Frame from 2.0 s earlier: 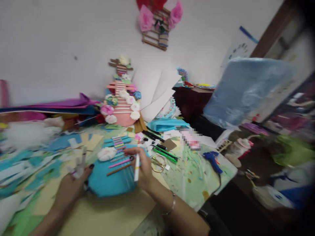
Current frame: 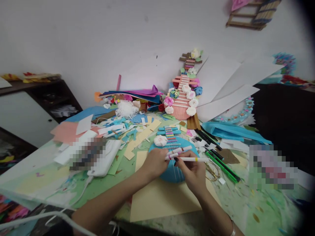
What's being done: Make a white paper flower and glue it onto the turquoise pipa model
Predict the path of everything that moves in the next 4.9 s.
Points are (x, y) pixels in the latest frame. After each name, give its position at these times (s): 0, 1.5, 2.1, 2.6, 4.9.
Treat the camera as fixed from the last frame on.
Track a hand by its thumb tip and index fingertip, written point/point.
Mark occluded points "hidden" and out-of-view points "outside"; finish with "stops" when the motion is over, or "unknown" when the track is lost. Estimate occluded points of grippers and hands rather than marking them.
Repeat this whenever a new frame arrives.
turquoise pipa model: (173, 156) (178, 156) (179, 110) (177, 111) (178, 113)
bunch of white markers: (177, 152) (143, 142) stops
left hand: (166, 157)/(167, 161) (135, 132)/(135, 129) (165, 165)/(178, 162) (165, 166)/(173, 158) unknown
right hand: (177, 159)/(178, 162) (201, 152)/(202, 150) (191, 114)/(192, 112) (189, 114)/(192, 112) unknown

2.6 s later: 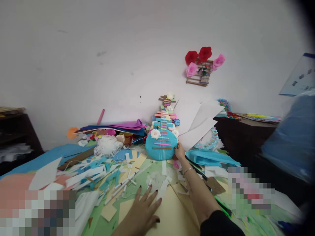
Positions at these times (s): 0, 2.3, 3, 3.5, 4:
white tissue paper roll: hidden hidden (87, 178) (169, 217) hidden

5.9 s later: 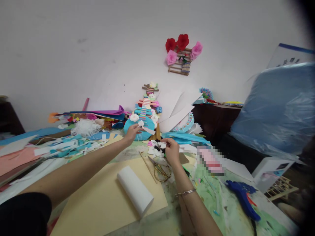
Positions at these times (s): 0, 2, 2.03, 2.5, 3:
white paper scraps: (146, 128) (159, 149) (159, 149) (149, 140) (154, 143)
left hand: (144, 125)/(143, 128) (164, 147)/(163, 144) (163, 146)/(163, 144) (151, 141)/(150, 138) (155, 146)/(155, 143)
right hand: (167, 146)/(161, 141) (168, 154)/(169, 154) (168, 154)/(169, 154) (171, 150)/(172, 149) (177, 153)/(174, 147)

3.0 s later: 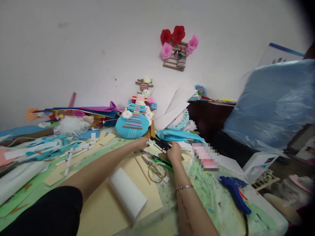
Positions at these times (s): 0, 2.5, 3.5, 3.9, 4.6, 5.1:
thin wooden stick: (142, 169) (122, 163) (130, 142) (138, 140) (147, 139) (153, 144)
left hand: (150, 144)/(150, 141) (86, 129)/(85, 126) (137, 141)/(138, 141) (118, 129)/(118, 127) (87, 115)/(86, 114) (97, 164)/(100, 155)
right hand: (172, 150)/(169, 144) (138, 168)/(138, 169) (146, 152)/(143, 152) (152, 150)/(149, 150) (158, 147)/(156, 147) (155, 159)/(158, 153)

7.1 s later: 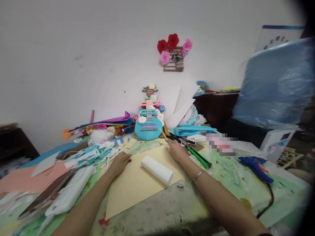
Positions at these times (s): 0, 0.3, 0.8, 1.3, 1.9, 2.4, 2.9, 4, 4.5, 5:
white tissue paper roll: (157, 170) (157, 170) (153, 163) (153, 157) (148, 161) (149, 162) (148, 161) (151, 160) (151, 159) (159, 162)
thin wooden stick: (166, 138) (187, 131) (192, 140) stops
left hand: (129, 158)/(133, 157) (132, 155)/(136, 155) (131, 155)/(134, 156) (134, 152)/(136, 151) (147, 156)/(147, 150) (146, 157)/(147, 154) (145, 156)/(146, 153) (156, 158)/(154, 156) (157, 156)/(154, 156) (151, 154)/(151, 159)
right hand: (174, 148)/(166, 141) (187, 143)/(185, 138) (151, 173)/(152, 155) (156, 154)/(151, 154) (150, 161)/(150, 157) (152, 160)/(153, 158) (152, 159)/(152, 158) (154, 154)/(154, 150) (156, 150)/(154, 154) (158, 152)/(157, 150)

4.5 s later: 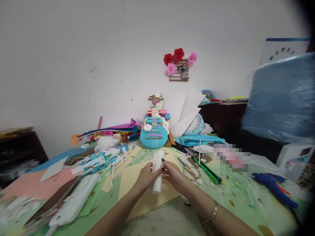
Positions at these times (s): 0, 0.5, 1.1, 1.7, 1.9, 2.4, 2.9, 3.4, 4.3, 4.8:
white tissue paper roll: (157, 171) (165, 174) (170, 175) (171, 171) (172, 170) (169, 170) (173, 167) (165, 166) (171, 165) (169, 169)
white tissue sheet: hidden hidden hidden hidden hidden hidden (145, 182) (145, 192) stops
left hand: (163, 167)/(159, 167) (157, 165)/(156, 170) (141, 172)/(136, 173) (136, 169)/(133, 168) (157, 175)/(150, 161) unknown
right hand: (162, 161)/(159, 164) (164, 163)/(163, 161) (166, 164)/(169, 157) (167, 165)/(164, 159) (167, 165)/(166, 158) (166, 166)/(166, 161) (172, 165)/(173, 156) (163, 158)/(160, 154) (166, 162)/(165, 157) (164, 167)/(166, 160)

